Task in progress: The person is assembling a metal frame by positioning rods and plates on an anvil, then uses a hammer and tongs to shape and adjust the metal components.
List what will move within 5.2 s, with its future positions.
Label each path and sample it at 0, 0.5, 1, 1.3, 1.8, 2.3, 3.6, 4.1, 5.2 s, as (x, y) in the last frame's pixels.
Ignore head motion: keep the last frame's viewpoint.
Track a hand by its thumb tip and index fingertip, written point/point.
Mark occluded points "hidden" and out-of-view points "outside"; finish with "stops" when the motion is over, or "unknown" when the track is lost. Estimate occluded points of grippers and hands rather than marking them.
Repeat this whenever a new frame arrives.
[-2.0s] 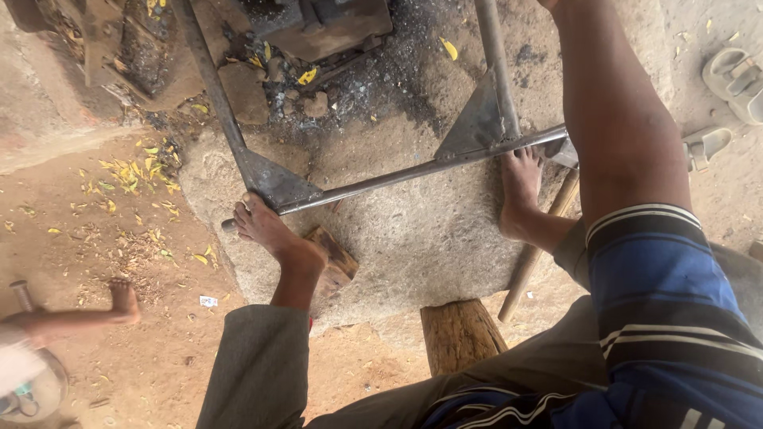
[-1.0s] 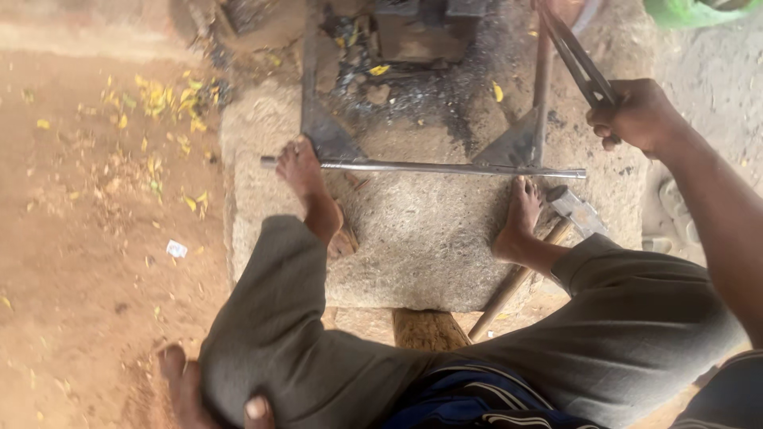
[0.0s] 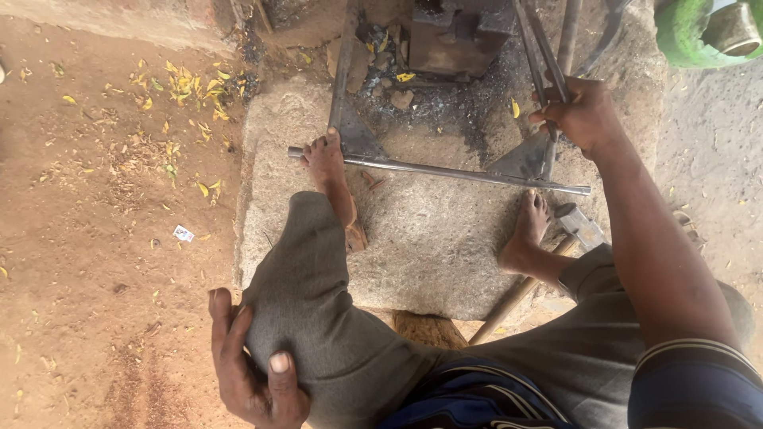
long metal tongs: (535, 42) (536, 36) (539, 13) (537, 12) (524, 21) (523, 41) (544, 44) (569, 52) (591, 71)
left hand: (270, 348)/(242, 309) (267, 354)/(242, 315) (321, 327)/(294, 280) (399, 189)/(389, 149) (541, 54)/(516, 45) (528, 72)/(518, 88) (550, 82)/(542, 96) (577, 100)/(568, 110) (615, 130)/(593, 138)
right hand: (537, 111)/(542, 95) (537, 102)/(548, 96) (519, 62)/(519, 64) (518, 67)/(516, 67) (496, 79)/(497, 87) (505, 76)/(494, 85) (532, 91)/(522, 99) (554, 105)/(544, 112) (588, 140)/(577, 150)

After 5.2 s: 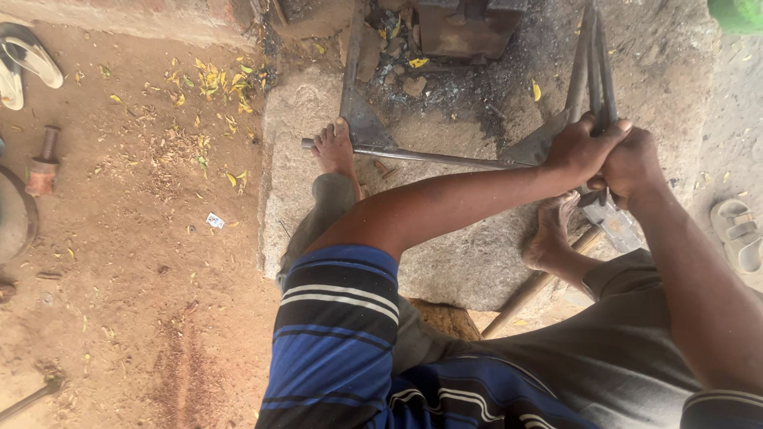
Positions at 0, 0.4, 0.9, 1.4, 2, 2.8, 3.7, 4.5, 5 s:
long metal tongs: (598, 60) (584, 52) (582, 49) (570, 46) (549, 40) (545, 42) (565, 43) (584, 46) (593, 52)
left hand: (626, 122)/(607, 130) (609, 106)/(598, 117) (606, 99)/(596, 109) (588, 91)/(582, 98) (561, 79)/(556, 100) (555, 77)/(548, 104) (584, 82)/(575, 108) (610, 88)/(600, 110) (626, 97)/(611, 125)
right hand: (594, 133)/(583, 144) (579, 115)/(571, 129) (573, 109)/(568, 122) (559, 102)/(556, 112) (538, 89)/(536, 106) (533, 87)/(525, 102) (554, 97)/(552, 113) (576, 103)/(573, 119) (587, 114)/(584, 129)

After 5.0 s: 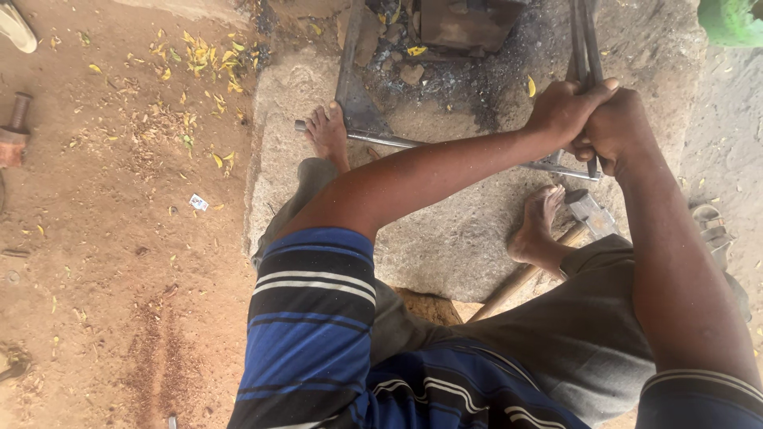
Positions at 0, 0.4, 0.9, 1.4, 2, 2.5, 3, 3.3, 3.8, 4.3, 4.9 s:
long metal tongs: (585, 38) (587, 41) (599, 55) (591, 50) (580, 39) (561, 31) (538, 24) (529, 21) (529, 21) (540, 28) (550, 29)
left hand: (614, 86)/(598, 114) (620, 91)/(604, 117) (625, 112)/(607, 138) (614, 104)/(594, 133) (594, 85)/(575, 119) (569, 69)/(559, 97) (545, 51)/(535, 82) (534, 45)/(522, 77) (535, 49)/(521, 79) (548, 62)/(535, 91) (563, 69)/(550, 97)
right hand: (577, 100)/(573, 116) (583, 109)/(577, 119) (595, 129)/(581, 144) (578, 121)/(570, 132) (563, 99)/(554, 111) (540, 84)/(534, 95) (518, 70)/(511, 80) (509, 63)/(503, 72) (509, 72)/(502, 81) (523, 84)/(516, 95) (533, 90)/(530, 97)

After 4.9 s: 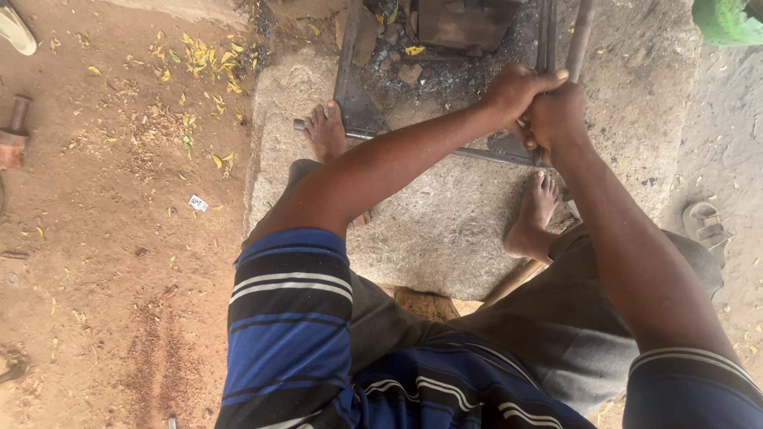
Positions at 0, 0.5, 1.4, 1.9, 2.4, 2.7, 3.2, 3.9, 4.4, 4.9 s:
long metal tongs: (547, 33) (561, 33) (575, 49) (573, 45) (538, 24) (515, 15) (500, 16) (526, 18) (563, 25) (594, 41)
left hand: (560, 73)/(548, 100) (578, 77)/(562, 110) (599, 105)/(582, 133) (581, 96)/(561, 125) (538, 52)/(526, 74) (516, 36)/(507, 54) (506, 29)/(490, 41) (534, 36)/(518, 58) (568, 52)/(554, 84) (612, 77)/(589, 108)
right hand: (531, 94)/(528, 101) (547, 100)/(542, 108) (568, 124)/(560, 142) (553, 114)/(544, 124) (512, 69)/(503, 82) (490, 51)/(483, 57) (475, 40)/(475, 35) (504, 56)/(500, 65) (536, 76)/(533, 86) (573, 103)/(573, 116)

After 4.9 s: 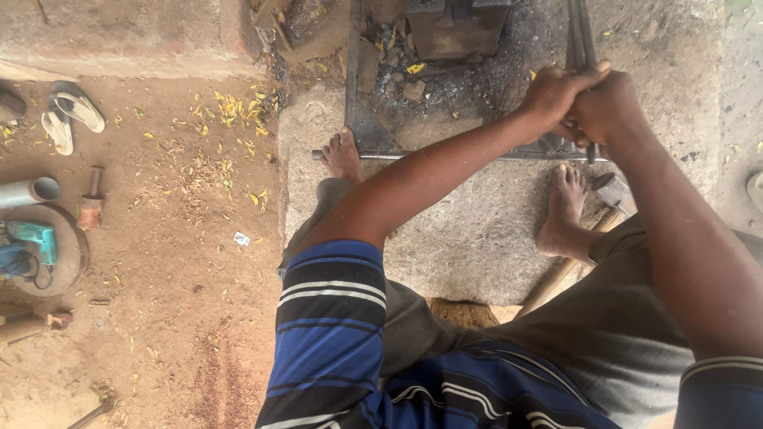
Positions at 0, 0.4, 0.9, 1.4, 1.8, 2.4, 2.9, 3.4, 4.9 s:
long metal tongs: (581, 31) (599, 41) (572, 42) (558, 32) (536, 26) (512, 15) (536, 8) (562, 14) (566, 31)
left hand: (604, 63)/(590, 96) (632, 79)/(618, 108) (593, 86)/(577, 122) (562, 65)/(555, 91) (542, 51)/(533, 76) (515, 39)/(506, 59) (548, 43)/(538, 70) (583, 54)/(571, 77) (587, 78)/(577, 109)
right hand: (570, 95)/(573, 107) (594, 112)/(592, 125) (565, 109)/(559, 121) (536, 86)/(532, 97) (514, 75)/(508, 87) (490, 60)/(488, 71) (521, 73)/(521, 86) (550, 84)/(550, 90) (554, 101)/(553, 113)

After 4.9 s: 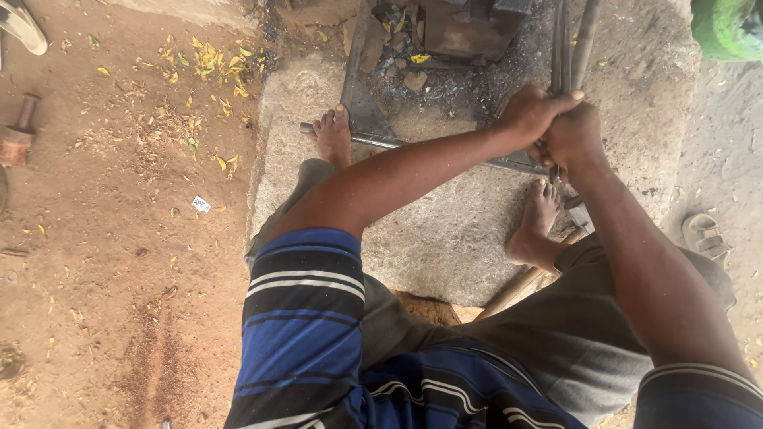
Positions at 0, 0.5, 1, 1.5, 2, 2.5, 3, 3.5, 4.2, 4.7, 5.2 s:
long metal tongs: (561, 43) (550, 32) (526, 31) (519, 22) (509, 15) (509, 17) (524, 24) (543, 34) (555, 43) (565, 46) (514, 47)
left hand: (575, 91)/(559, 120) (559, 75)/(548, 100) (531, 61)/(516, 86) (521, 50)/(509, 73) (513, 31)/(499, 43) (515, 36)/(498, 54) (529, 53)/(513, 72) (555, 67)/(538, 98) (575, 80)/(561, 108) (589, 93)/(574, 118) (548, 106)/(539, 117)
right hand: (541, 109)/(539, 120) (527, 97)/(523, 109) (500, 85)/(498, 96) (493, 68)/(491, 79) (482, 43)/(477, 51) (484, 50)/(487, 56) (499, 73)/(498, 86) (521, 88)/(522, 97) (540, 99)/(543, 112) (553, 114)/(554, 125) (525, 143)/(523, 141)

